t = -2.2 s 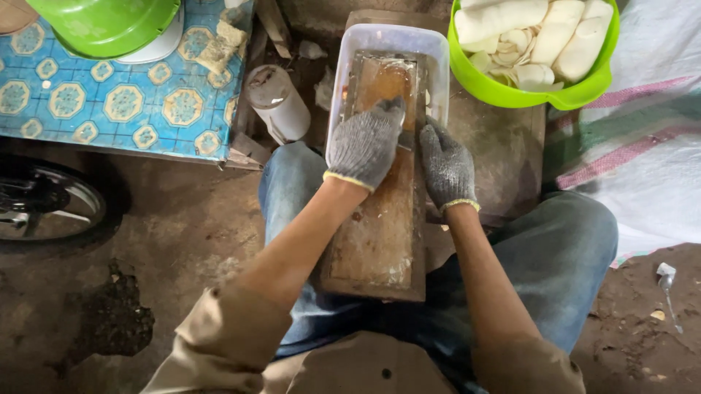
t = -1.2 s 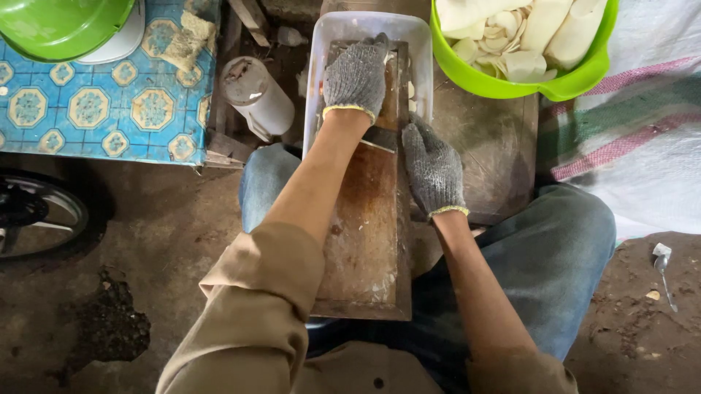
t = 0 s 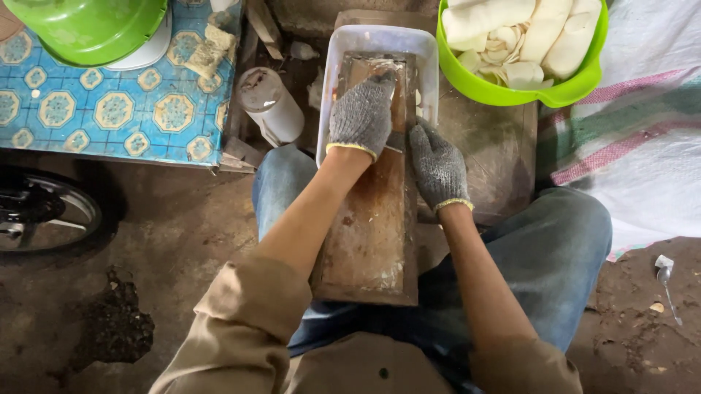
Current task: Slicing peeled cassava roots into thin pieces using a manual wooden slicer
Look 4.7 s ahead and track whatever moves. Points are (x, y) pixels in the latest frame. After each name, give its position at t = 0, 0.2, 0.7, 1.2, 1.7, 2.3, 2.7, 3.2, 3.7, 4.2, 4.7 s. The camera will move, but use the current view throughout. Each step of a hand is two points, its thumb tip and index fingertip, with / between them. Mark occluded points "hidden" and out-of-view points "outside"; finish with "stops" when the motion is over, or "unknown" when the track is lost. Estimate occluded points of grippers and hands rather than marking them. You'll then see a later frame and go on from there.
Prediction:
small peeled cassava piece: hidden hidden (389, 119) (391, 139) (390, 153) (389, 174) (390, 166) (390, 138) (392, 123) (394, 94) hidden
left hand: (387, 97)/(393, 82) (384, 103)/(389, 92) (375, 125)/(387, 106) (383, 141)/(386, 127) (381, 149)/(387, 139) (375, 188)/(386, 155) (372, 176)/(385, 146) (372, 147)/(385, 121) (388, 125)/(391, 110) (383, 99)/(391, 75) (385, 84)/(389, 72)

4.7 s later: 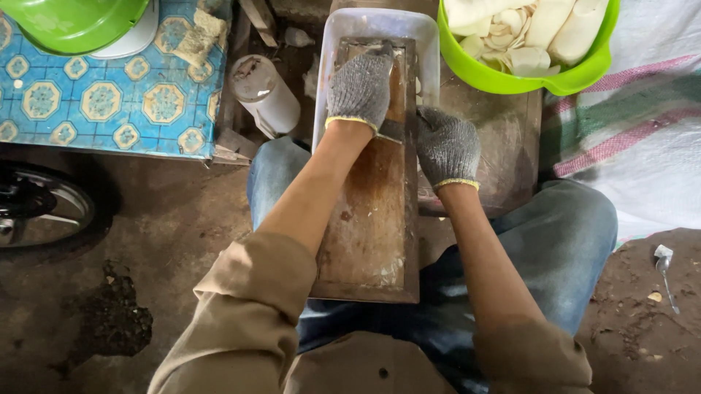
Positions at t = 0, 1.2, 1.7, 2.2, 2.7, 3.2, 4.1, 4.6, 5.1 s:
small peeled cassava piece: hidden (391, 60) (390, 71) (390, 78) (390, 85) (391, 91) (387, 124) (386, 159) (386, 165)
left hand: (381, 70)/(385, 57) (381, 67)/(386, 55) (381, 82)/(385, 62) (383, 87)/(389, 58) (383, 95)/(387, 67) (383, 100)/(387, 79) (386, 137)/(388, 116) (371, 172)/(383, 140) (378, 177)/(390, 140)

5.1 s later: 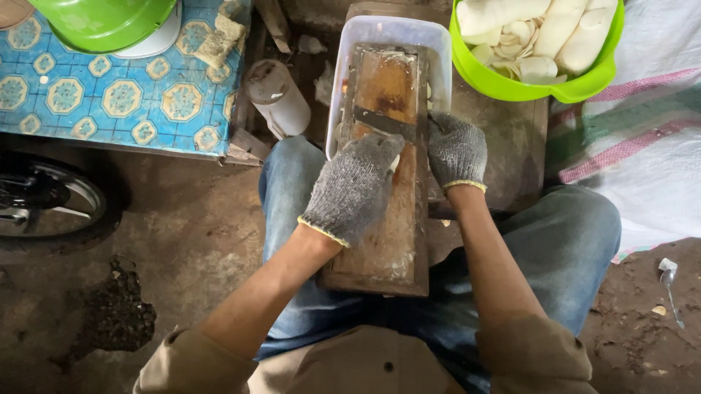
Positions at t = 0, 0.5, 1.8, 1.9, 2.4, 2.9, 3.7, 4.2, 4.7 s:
left hand: (387, 175)/(399, 139) (388, 176)/(404, 155) (398, 131)/(393, 130) (397, 139)/(395, 125) (398, 128)/(395, 111) (410, 99)/(396, 69) (408, 75)/(401, 50) (403, 67)/(398, 47) (404, 69)/(395, 61)
right hand: (431, 119)/(431, 117) (429, 120)/(432, 119) (428, 122)/(426, 116) (431, 123)/(426, 115) (434, 127)/(427, 118) (424, 122)/(429, 121) (422, 123)/(429, 119) (424, 124)/(429, 117) (432, 134)/(428, 117)

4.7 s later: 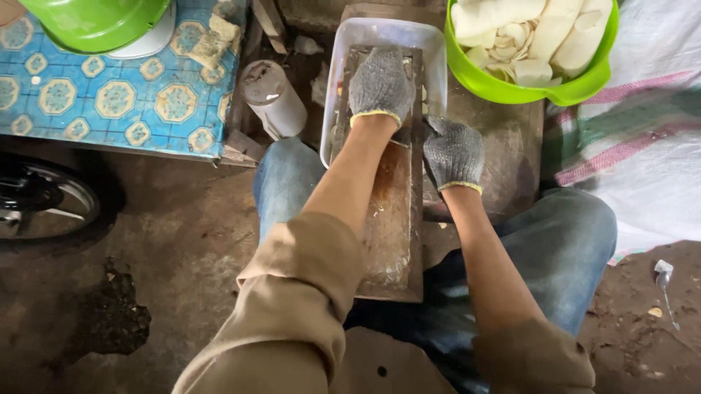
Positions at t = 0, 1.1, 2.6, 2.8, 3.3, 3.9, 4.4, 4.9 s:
small peeled cassava piece: hidden hidden (386, 178) (387, 171) (391, 150) (396, 133) (397, 129) (397, 125)
left hand: (404, 69)/(395, 60) (401, 124)/(394, 115) (384, 193)/(387, 171) (381, 187)/(386, 161) (406, 145)/(384, 145) (389, 145)/(392, 123) (395, 147)/(395, 118) (406, 132)/(394, 114)

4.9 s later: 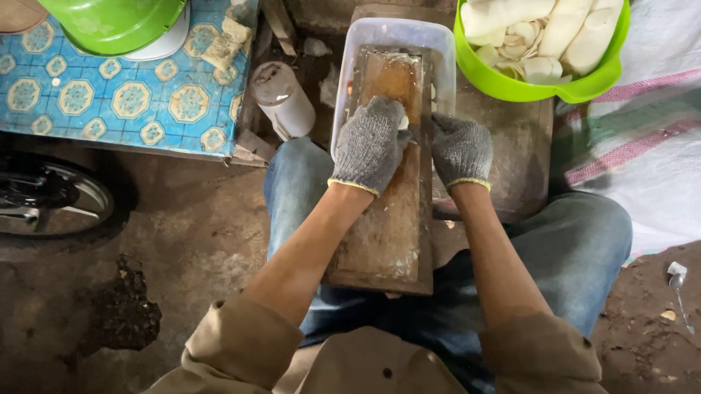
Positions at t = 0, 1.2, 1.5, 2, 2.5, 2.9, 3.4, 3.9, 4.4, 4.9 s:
small peeled cassava piece: (403, 123) (395, 68) hidden hidden hidden hidden hidden hidden hidden hidden
left hand: (412, 130)/(400, 113) (383, 65)/(403, 60) (400, 62)/(400, 58) (397, 67)/(402, 65) (404, 83)/(407, 62) (409, 107)/(407, 94) (404, 134)/(399, 119) (389, 155)/(395, 137) (386, 161)/(394, 139) (388, 142)/(396, 127)

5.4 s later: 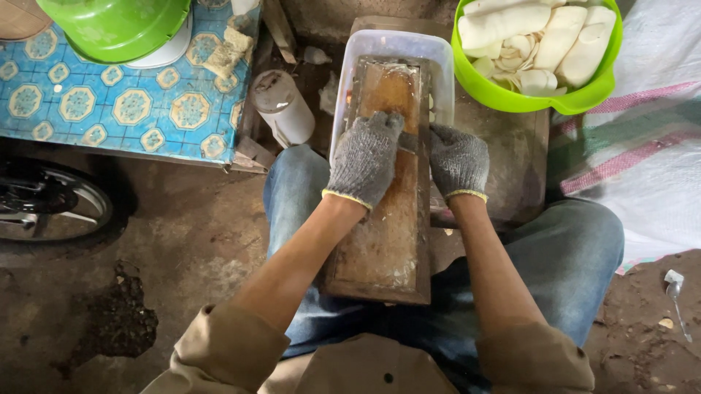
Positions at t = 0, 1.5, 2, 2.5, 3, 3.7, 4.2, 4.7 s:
left hand: (380, 144)/(393, 126) (393, 108)/(397, 92) (400, 106)/(398, 88) (399, 118)/(397, 103) (395, 145)/(390, 128) (386, 185)/(390, 170) (394, 175)/(393, 170) (392, 181)/(396, 172)

